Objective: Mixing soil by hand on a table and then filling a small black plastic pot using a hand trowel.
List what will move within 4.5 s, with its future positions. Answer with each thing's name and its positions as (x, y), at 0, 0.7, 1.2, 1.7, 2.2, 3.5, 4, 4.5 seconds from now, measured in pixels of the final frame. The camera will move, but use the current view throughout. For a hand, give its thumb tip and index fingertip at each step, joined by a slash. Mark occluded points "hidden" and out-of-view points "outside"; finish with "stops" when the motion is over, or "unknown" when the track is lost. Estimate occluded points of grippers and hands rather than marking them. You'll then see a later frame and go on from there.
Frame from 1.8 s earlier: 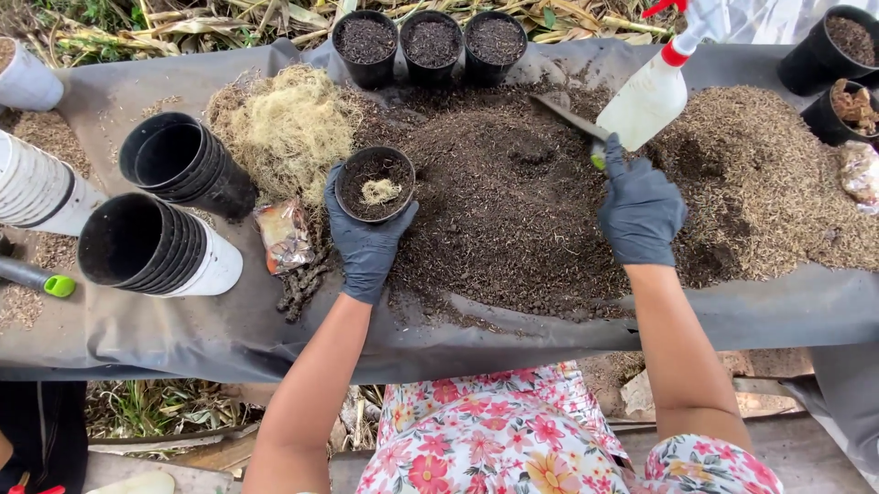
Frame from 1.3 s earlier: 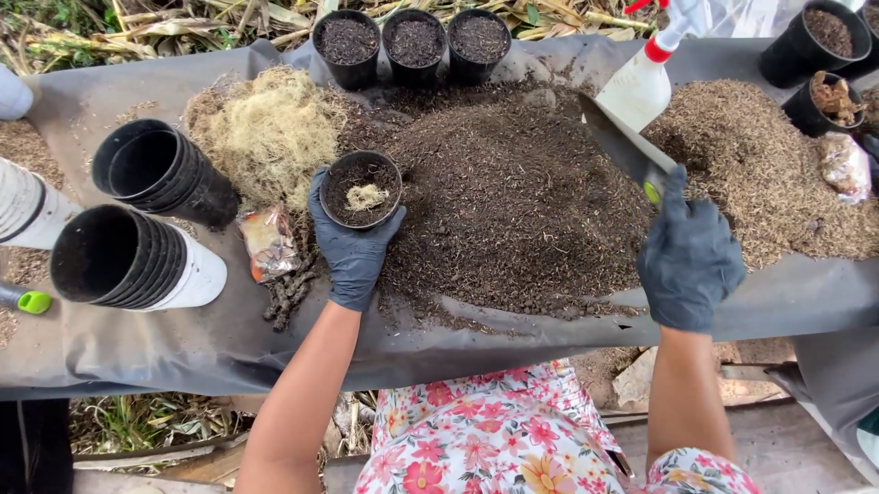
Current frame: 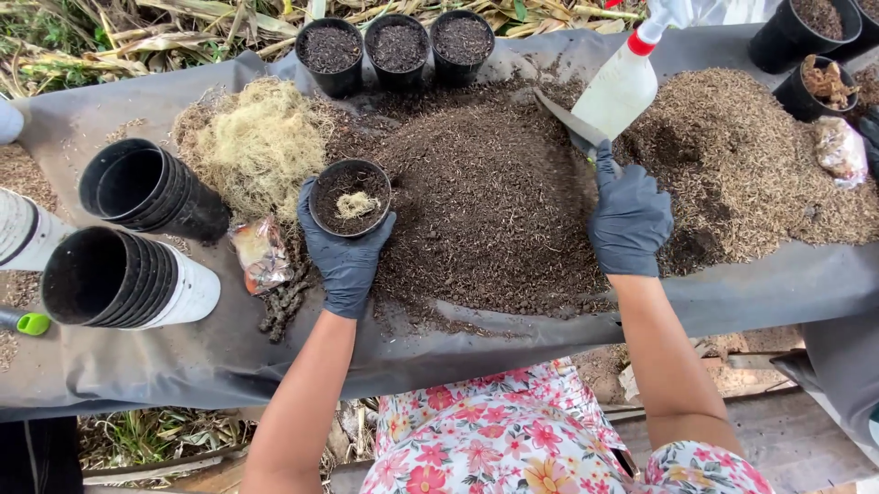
small black plastic pot with soil and fiber: (350, 199) (329, 201) (325, 201) (334, 201) (337, 204) (325, 205) (280, 205) (288, 224)
hand trowel with grey and green handle: (585, 137) (492, 121) (503, 165) (526, 258) (572, 239) (500, 304) (490, 248) (430, 254)
left hand: (392, 211)/(315, 181) (376, 210)/(287, 185) (372, 210)/(283, 187) (381, 210)/(295, 185) (385, 212)/(299, 187) (374, 214)/(278, 194) (336, 214)/(238, 201) (347, 231)/(234, 218)
right hand: (608, 169)/(628, 166) (541, 145)/(519, 121) (548, 141)/(512, 132) (567, 268)/(579, 242) (610, 271)/(610, 253) (546, 311)/(523, 293) (527, 283)/(518, 251) (465, 277)/(483, 261)

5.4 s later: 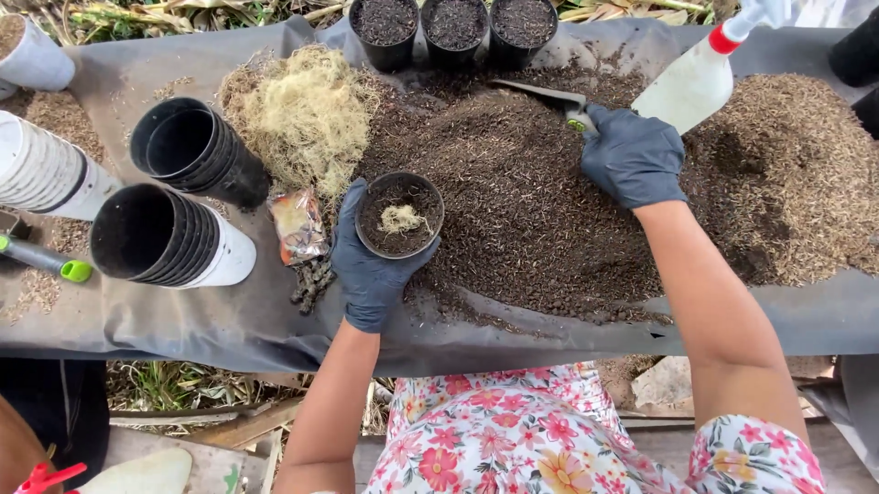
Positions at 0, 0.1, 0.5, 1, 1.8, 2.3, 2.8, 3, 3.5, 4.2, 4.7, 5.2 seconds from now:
small black plastic pot with soil and fiber: (400, 215) (398, 214) (393, 211) (398, 210) (402, 208) (396, 212) (386, 212) (380, 210) (383, 208) (388, 208) stops
hand trowel with grey and green handle: (570, 106) (562, 110) (643, 106) (621, 136) (667, 164) (645, 113) (599, 115) (546, 118) (605, 184) (683, 163) stops
left hand: (431, 235)/(362, 187) (431, 235)/(359, 188) (428, 230)/(353, 185) (433, 234)/(358, 182) (433, 238)/(358, 183) (432, 234)/(352, 181) (425, 234)/(341, 184) (419, 235)/(339, 185) (421, 225)/(348, 185) stops
right hand: (595, 124)/(583, 110) (588, 128)/(574, 120) (655, 124)/(669, 94) (631, 168)/(639, 145) (666, 204)/(678, 181) (655, 145)/(660, 108) (622, 155)/(625, 124) (598, 134)/(570, 100) (636, 169)/(619, 159) (699, 190)/(705, 175) (539, 210)/(586, 133) (551, 136)/(535, 119)

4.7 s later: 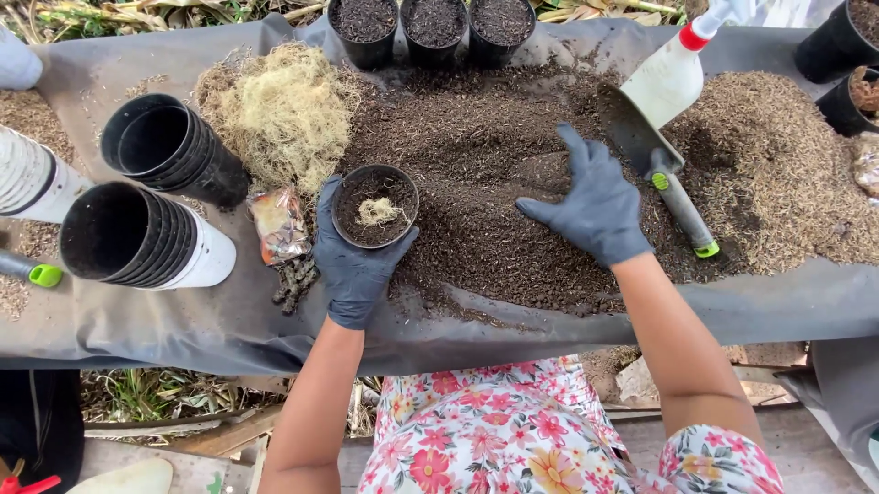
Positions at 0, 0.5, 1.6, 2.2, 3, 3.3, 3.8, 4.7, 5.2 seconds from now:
small black plastic pot with soil and fiber: (375, 207) (373, 206) (369, 205) (359, 203) (368, 204) (355, 202) (337, 200) (302, 205) (301, 207)
left hand: (412, 233)/(329, 178) (409, 231)/(330, 182) (403, 234)/(322, 180) (401, 219)/(325, 181) (406, 222)/(329, 180) (396, 219)/(318, 183) (385, 210)/(288, 182) (353, 202)/(256, 196) (349, 197)/(252, 191)
right hand: (520, 204)/(564, 128) (530, 131)/(514, 115) (515, 141)/(505, 117) (421, 211)/(402, 166) (522, 115)/(517, 102) (499, 165)/(491, 133) (451, 228)/(441, 207) (394, 180)/(404, 155) (409, 201)/(419, 193)

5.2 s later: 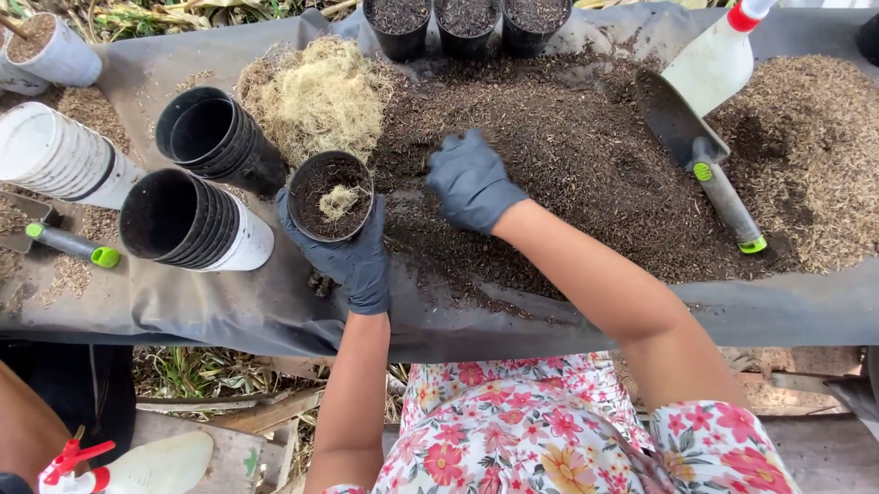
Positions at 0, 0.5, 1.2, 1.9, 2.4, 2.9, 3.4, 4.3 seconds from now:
small black plastic pot with soil and fiber: (331, 196) (336, 196) (343, 194) (351, 196) (352, 193) (357, 194) stops
left hand: (377, 187)/(285, 181) (381, 191)/(286, 183) (389, 196)/(299, 190) (392, 209)/(307, 186) (399, 193)/(318, 177) (406, 200)/(321, 181) stops
right hand: (436, 191)/(445, 184) (404, 164)/(405, 133) (550, 97)/(546, 102) (482, 186)/(492, 117) (478, 176)/(458, 166) (547, 111)/(540, 108) (548, 216)/(528, 149) (546, 114)/(537, 91)

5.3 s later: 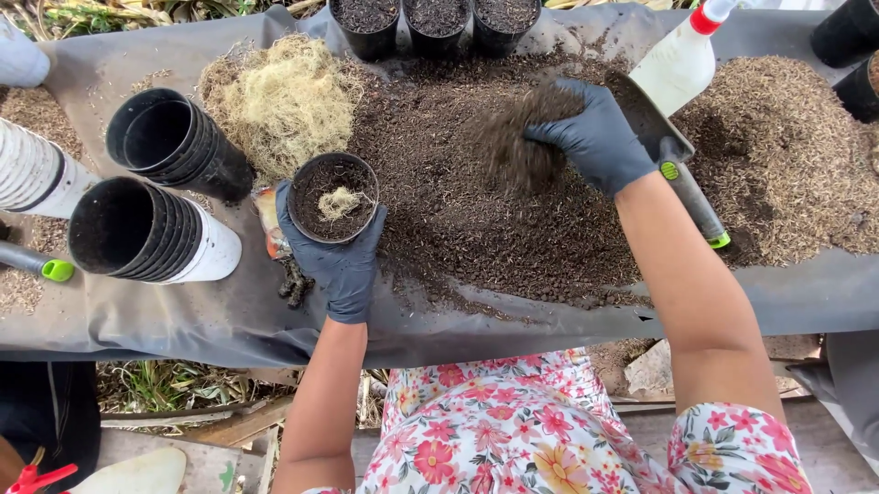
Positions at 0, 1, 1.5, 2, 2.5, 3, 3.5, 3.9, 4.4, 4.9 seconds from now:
small black plastic pot with soil and fiber: (332, 198) (334, 198) (342, 190) (337, 202) (337, 205) (339, 205) (340, 205) (351, 204) stops
hand trowel with grey and green handle: (663, 152) (663, 152) (663, 152) (663, 152) (661, 153) (658, 146) (620, 125) (593, 124) (626, 126) (615, 143)
left hand: (379, 203)/(288, 186) (382, 202)/(297, 181) (398, 188)/(362, 147) (383, 207)/(295, 188) (385, 210)/(299, 190) (385, 214)/(296, 193) (385, 213)/(299, 192) (396, 214)/(313, 183) stops
right hand: (526, 124)/(535, 91) (517, 153)/(531, 143) (580, 151)/(643, 104) (516, 139)/(512, 142) (659, 163)/(697, 168) (669, 171)/(692, 176) (650, 153)/(652, 142) (611, 151)/(621, 137) (653, 139)/(649, 124) (638, 168)/(644, 162)

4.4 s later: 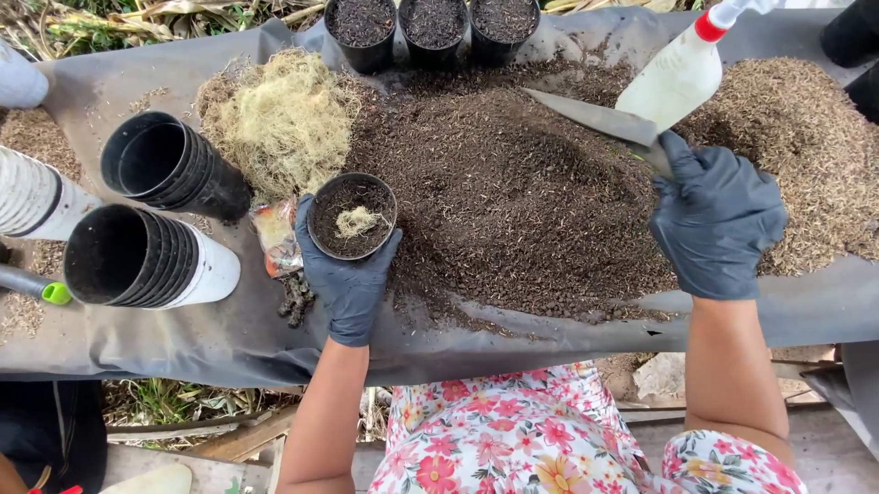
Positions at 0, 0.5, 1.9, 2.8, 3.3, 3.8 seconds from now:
small black plastic pot with soil and fiber: (352, 217) (349, 220) (354, 222) (360, 221) (366, 221) (369, 221)
hand trowel with grey and green handle: (632, 134) (620, 150) (580, 170) (597, 226) (713, 197) (604, 180)
left hand: (397, 229)/(315, 198) (393, 230)/(312, 200) (398, 235)/(318, 201) (402, 236)/(324, 201) (407, 238)/(328, 200) (410, 244)/(335, 200)
right hand: (660, 146)/(656, 131) (645, 175)/(651, 169) (611, 180)/(611, 164) (628, 240)/(633, 223) (745, 221)/(764, 214) (628, 187)/(627, 187)

